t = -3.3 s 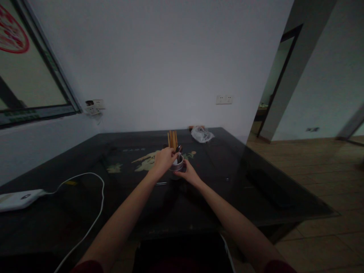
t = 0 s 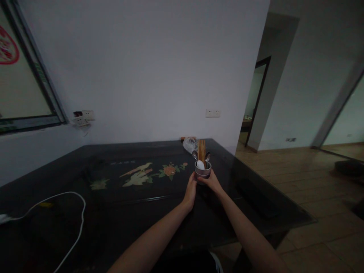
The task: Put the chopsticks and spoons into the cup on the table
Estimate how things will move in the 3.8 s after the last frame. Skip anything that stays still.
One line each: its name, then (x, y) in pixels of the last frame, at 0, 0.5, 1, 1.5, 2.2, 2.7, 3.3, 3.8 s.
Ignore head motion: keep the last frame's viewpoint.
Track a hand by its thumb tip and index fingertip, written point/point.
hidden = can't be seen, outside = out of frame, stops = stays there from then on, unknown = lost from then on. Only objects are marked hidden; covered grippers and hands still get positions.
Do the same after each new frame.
left hand: (198, 181)/(196, 172) (187, 177)/(187, 170) (163, 174)/(166, 169) (170, 177)/(173, 171) (169, 177)/(174, 173) (169, 177)/(174, 173) (169, 177)/(175, 175) (170, 177)/(174, 177)
right hand: (198, 178)/(204, 168) (210, 175)/(216, 166) (160, 187)/(160, 175) (165, 185)/(161, 176) stops

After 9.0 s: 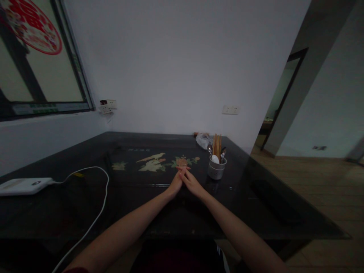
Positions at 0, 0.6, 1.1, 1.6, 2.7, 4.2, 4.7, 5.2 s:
left hand: (185, 168)/(189, 169) (185, 167)/(190, 169) (185, 168)/(190, 170) (185, 168)/(189, 170) (185, 168)/(189, 170) (184, 165)/(186, 161) (187, 170)/(190, 170) (189, 174)/(191, 172)
right hand: (180, 173)/(176, 167) (180, 173)/(176, 167) (179, 173)/(175, 167) (179, 173)/(176, 167) (179, 173)/(176, 167) (191, 165)/(191, 154) (236, 155)/(237, 153) (225, 160)/(220, 161)

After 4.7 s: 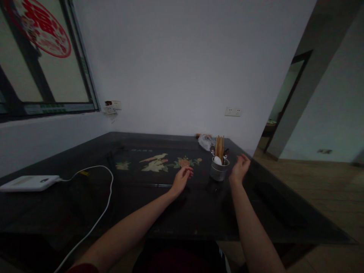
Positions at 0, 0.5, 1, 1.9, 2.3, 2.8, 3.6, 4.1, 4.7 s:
grey cup: (219, 170) (218, 169) (205, 171) (191, 175) stops
bunch of wooden chopsticks and metal spoon: (222, 150) (222, 150) (208, 150) (195, 153) (195, 153) (194, 152) (192, 153) (194, 152) (199, 147)
bunch of chopsticks with white and metal spoons: (217, 155) (216, 154) (203, 156) (189, 157) stops
left hand: (190, 171)/(192, 171) (191, 175)/(194, 173) (190, 174)/(193, 173) (182, 166)/(184, 164) (182, 166)/(184, 165) stops
right hand: (239, 157)/(240, 155) (228, 162)/(222, 163) (212, 161)/(207, 164) (200, 162)/(193, 164) (202, 160)/(194, 162) (192, 162)/(192, 160) (190, 161)/(191, 161) (192, 158)/(193, 160) (196, 149)/(196, 152)

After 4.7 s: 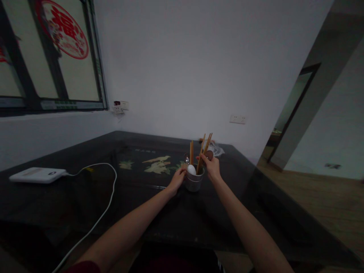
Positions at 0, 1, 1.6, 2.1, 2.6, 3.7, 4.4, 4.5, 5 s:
bunch of wooden chopsticks and metal spoon: (204, 152) (158, 169) (153, 172) stops
left hand: (187, 172)/(189, 171) (150, 159)/(151, 159) (153, 167)/(154, 165) (149, 166)/(150, 164) (159, 161)/(162, 160) (192, 164)/(193, 166) (195, 168)/(196, 164) (195, 169)/(196, 165) (198, 171)/(198, 167)
right hand: (201, 154)/(200, 157) (153, 160)/(155, 162) (154, 167)/(153, 164) (157, 170)/(156, 165) (195, 163)/(191, 162) (190, 186)/(195, 168) stops

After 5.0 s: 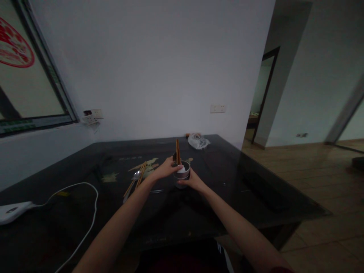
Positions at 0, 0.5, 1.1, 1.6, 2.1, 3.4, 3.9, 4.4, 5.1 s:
bunch of chopsticks with white and metal spoons: (178, 159) (183, 158) (183, 158) (178, 150) (146, 140) hidden (127, 180) stops
left hand: (183, 167)/(183, 163) (187, 165)/(185, 164) (186, 167)/(185, 164) (182, 150)/(178, 157) (148, 133)/(148, 139) unknown

